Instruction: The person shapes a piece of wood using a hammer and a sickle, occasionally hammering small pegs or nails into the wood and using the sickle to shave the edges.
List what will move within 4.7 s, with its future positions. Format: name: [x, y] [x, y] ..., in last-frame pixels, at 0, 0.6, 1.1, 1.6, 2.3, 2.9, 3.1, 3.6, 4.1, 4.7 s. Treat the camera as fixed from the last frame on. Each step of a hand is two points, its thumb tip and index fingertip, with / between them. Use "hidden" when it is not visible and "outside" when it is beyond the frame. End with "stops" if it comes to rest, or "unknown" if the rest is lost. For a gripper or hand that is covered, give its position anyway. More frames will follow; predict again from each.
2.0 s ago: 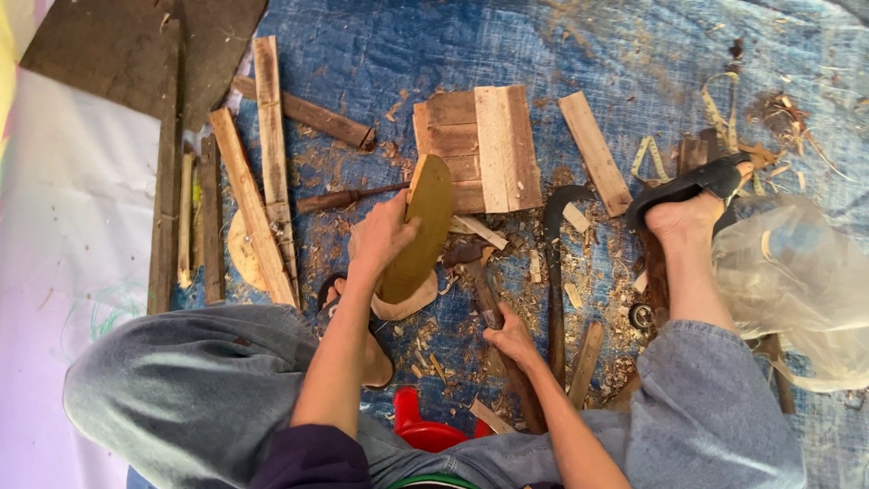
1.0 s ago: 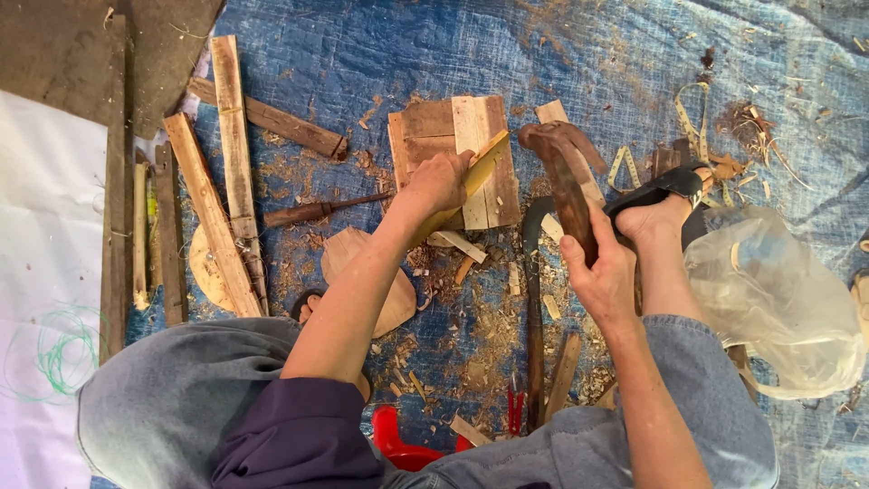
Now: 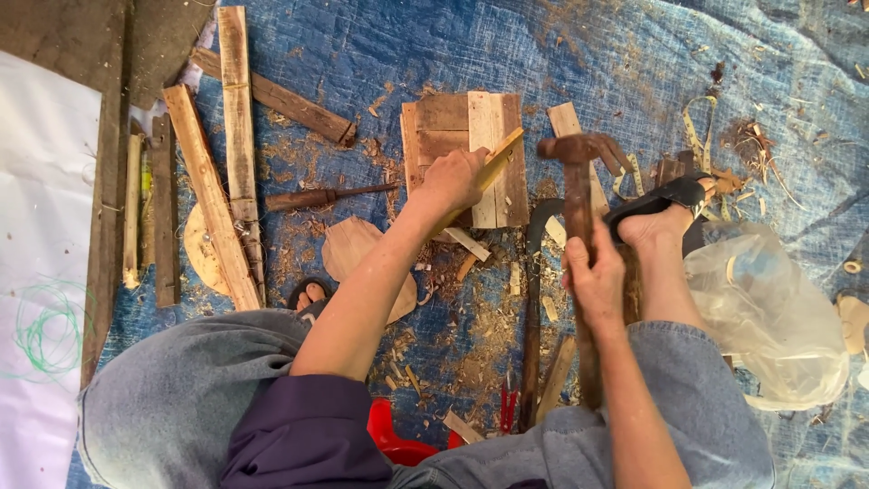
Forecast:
rounded yellow-orange wooden board: [479, 177] [481, 180] [485, 216] [480, 186] [505, 189] [455, 163] [495, 160] [512, 151] [517, 148] [526, 138]
claw hammer with wooden handle: [582, 251] [480, 348] [496, 347] [496, 347] [496, 347] [510, 325] [569, 299] [560, 270] [553, 263] [545, 271]
left hand: [471, 190]/[483, 161] [473, 191]/[488, 165] [488, 220]/[497, 205] [477, 183]/[458, 141] [491, 194]/[492, 174] [442, 171]/[442, 154] [480, 175]/[485, 159] [499, 166]/[509, 154] [509, 162]/[515, 156] [516, 154]/[513, 142]
right hand: [571, 237]/[581, 213] [464, 354]/[467, 343] [531, 226]/[532, 222] [521, 249]/[517, 232] [502, 269]/[504, 258] [476, 315]/[488, 309] [541, 275]/[558, 263] [535, 248]/[550, 229] [530, 246]/[544, 231] [528, 248]/[540, 239]

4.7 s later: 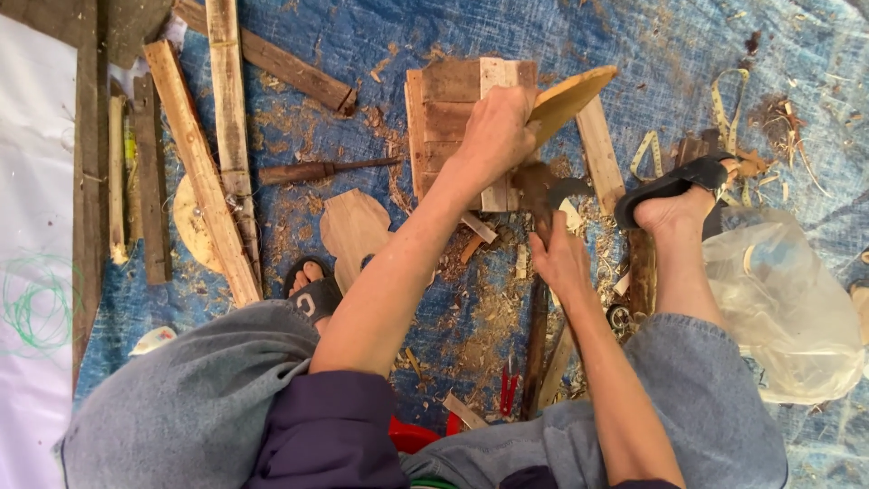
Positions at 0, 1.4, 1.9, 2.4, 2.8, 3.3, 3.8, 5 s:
rounded yellow-orange wooden board: [543, 117] [523, 120] [487, 153] [477, 135] [442, 161] [446, 185] [473, 196] [515, 256]
claw hammer with wooden handle: [557, 265] [540, 286] [542, 315] [544, 310] [552, 298] [559, 310] [535, 322] [537, 370]
left hand: [531, 135]/[528, 122] [512, 132]/[515, 121] [450, 123]/[442, 112] [439, 126]/[428, 111] [410, 154]/[394, 151] [404, 184]/[394, 176] [419, 187]/[410, 170] [476, 268]/[484, 225]
right hand: [537, 237]/[550, 228] [526, 241]/[535, 238] [532, 256]/[537, 250] [527, 267]/[532, 257] [549, 248]/[555, 238] [546, 253]/[551, 244] [504, 288]/[512, 269] [598, 245]/[601, 229]

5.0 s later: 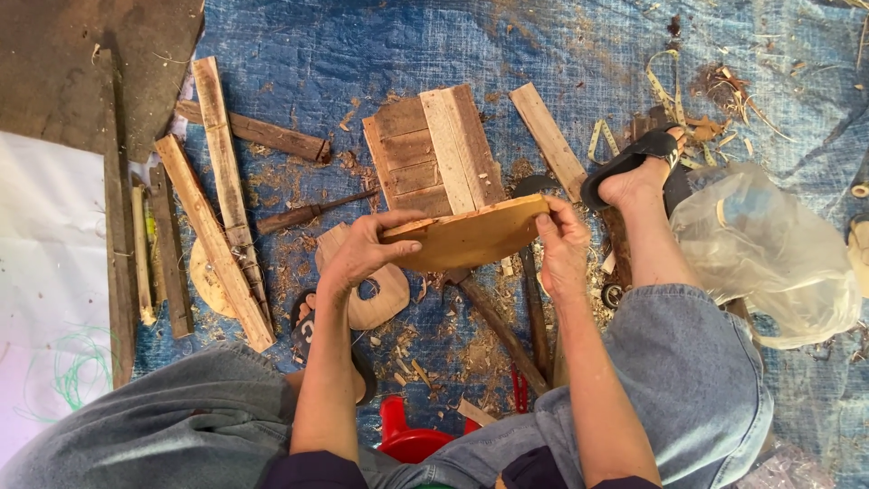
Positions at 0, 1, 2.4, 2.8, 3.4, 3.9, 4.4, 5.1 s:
rounded yellow-orange wooden board: [466, 235] [443, 195] [441, 155] [438, 157] [439, 159] [437, 155] stops
claw hammer with wooden handle: [500, 329] [508, 328] [502, 238] [499, 196] [489, 178] [506, 191] [451, 181] [499, 213]
left hand: [427, 248]/[428, 212] [423, 205]/[421, 203] [438, 171]/[438, 149] [433, 172]/[440, 151] [433, 172]/[443, 156] [434, 168]/[436, 149] [430, 164]/[429, 149] [431, 164]/[428, 149]
right hand: [541, 213]/[540, 199] [489, 306]/[490, 295] [480, 170]/[487, 173] [499, 145]/[506, 149] [506, 122]/[514, 116] [494, 106]/[501, 111] [489, 125]/[486, 140] [514, 122]/[513, 132]

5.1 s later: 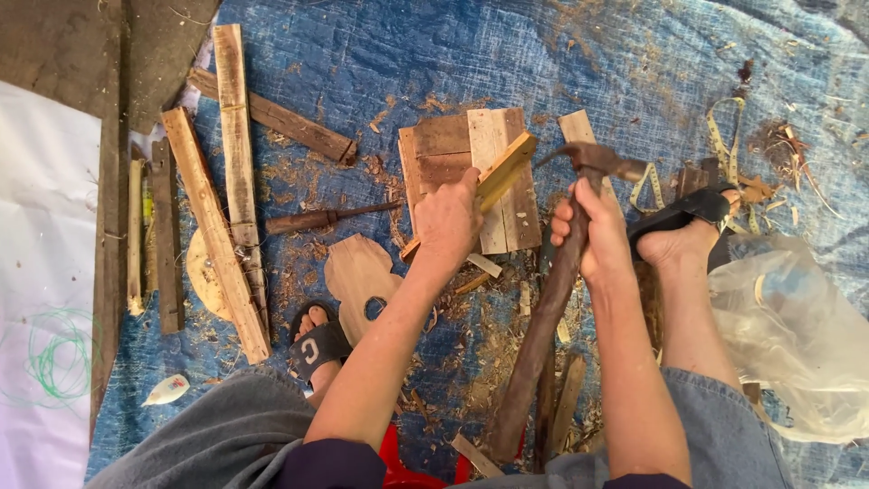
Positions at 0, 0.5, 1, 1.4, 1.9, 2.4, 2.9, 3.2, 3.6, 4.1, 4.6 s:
rounded yellow-orange wooden board: [481, 190] [482, 188] [486, 188] [475, 174] [486, 191] [494, 207] [483, 197] [486, 206] [497, 246] [530, 365] [453, 370]
claw hammer with wooden handle: [554, 292] [557, 283] [542, 261] [515, 244] [538, 305] [556, 309] [518, 255] [503, 327] [561, 384] [508, 438] [499, 405]
left hand: [476, 204]/[474, 187] [476, 203]/[475, 185] [479, 199]/[485, 184] [468, 173]/[458, 166] [480, 203]/[485, 189] [474, 222]/[487, 215] [473, 202]/[482, 192] [475, 216]/[488, 206] [490, 246]/[484, 224] [507, 344]/[512, 299] [456, 335]/[510, 306]
right hand: [580, 179]/[575, 188] [561, 160]/[567, 166] [557, 179]/[565, 187] [524, 179]/[530, 188] [574, 223]/[572, 248] [569, 208]/[576, 218] [545, 193]/[539, 220] [561, 252]/[559, 266] [574, 308]/[563, 309] [566, 304]/[571, 313] [476, 350]/[480, 358]

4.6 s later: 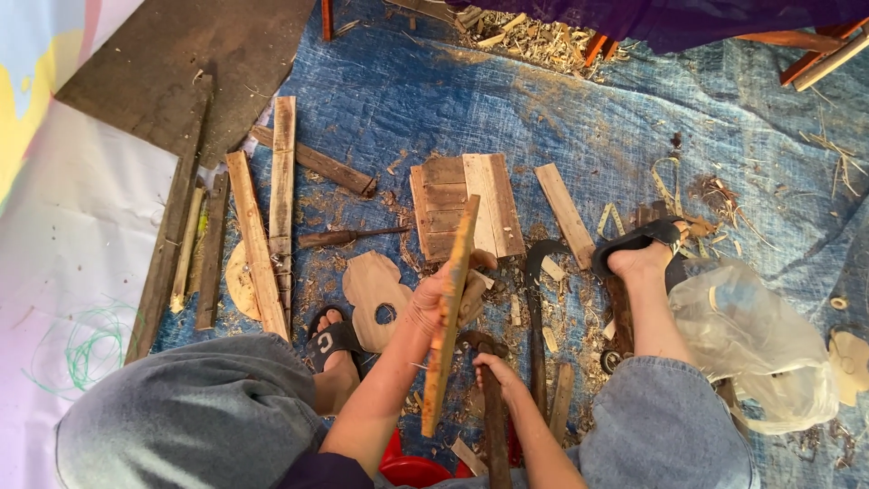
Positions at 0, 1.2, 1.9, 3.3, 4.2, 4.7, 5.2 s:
rounded yellow-orange wooden board: [452, 310] [463, 251] [466, 199] [491, 184] [485, 229] [488, 236] [490, 237]
claw hammer with wooden handle: [494, 414] [529, 373] [526, 362] [531, 313] [545, 317] [568, 284] [566, 291]
left hand: [454, 278]/[495, 260] [443, 237]/[422, 196] [469, 201]/[465, 167] [498, 188]/[500, 155] [460, 271]/[457, 257] [457, 273]/[460, 265] [453, 278]/[457, 264]
right hand: [472, 362]/[475, 370] [524, 317]/[520, 317] [527, 281]/[514, 285] [516, 234]/[508, 240] [556, 246]/[540, 247] [571, 222]/[557, 221] [562, 224]/[551, 228]

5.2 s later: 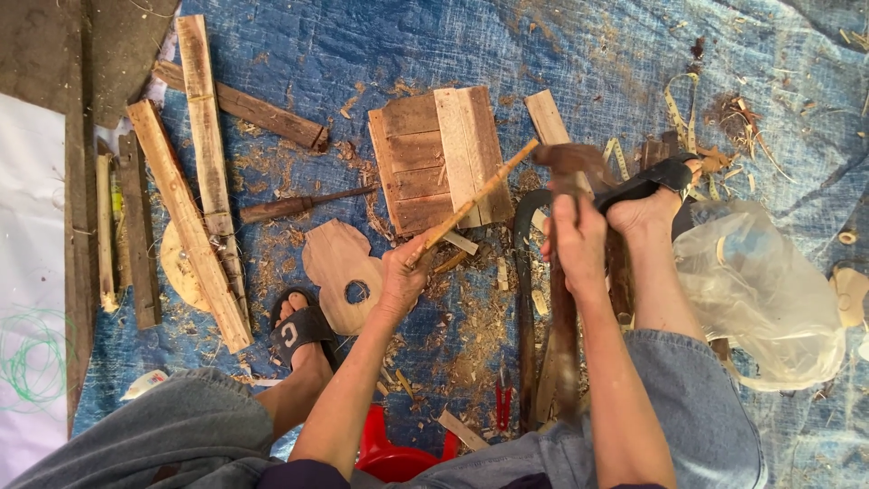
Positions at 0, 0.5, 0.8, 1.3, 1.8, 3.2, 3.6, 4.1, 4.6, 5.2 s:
rounded yellow-orange wooden board: [474, 201] [461, 199] [439, 197] [432, 219] [430, 230] [424, 206] [417, 212] [413, 203] stops
claw hammer with wooden handle: [566, 278] [557, 287] [561, 293] [543, 301] [539, 309] [529, 312] [538, 305] [527, 288] [522, 288] [522, 274]
left hand: [433, 252]/[436, 237] [432, 251]/[436, 240] [430, 236]/[423, 239] [403, 234]/[380, 231] [399, 239]/[379, 234] [418, 203]/[399, 164] [459, 212]/[472, 188] [455, 208]/[467, 178] stops
right hand: [564, 196]/[550, 197] [541, 205]/[530, 208] [562, 213]/[545, 210] [535, 220]/[519, 226] [513, 234]/[506, 245] [502, 247]/[499, 258] [508, 243]/[503, 257] [487, 246]/[493, 254] [489, 255]/[489, 241] [515, 244]/[498, 240]

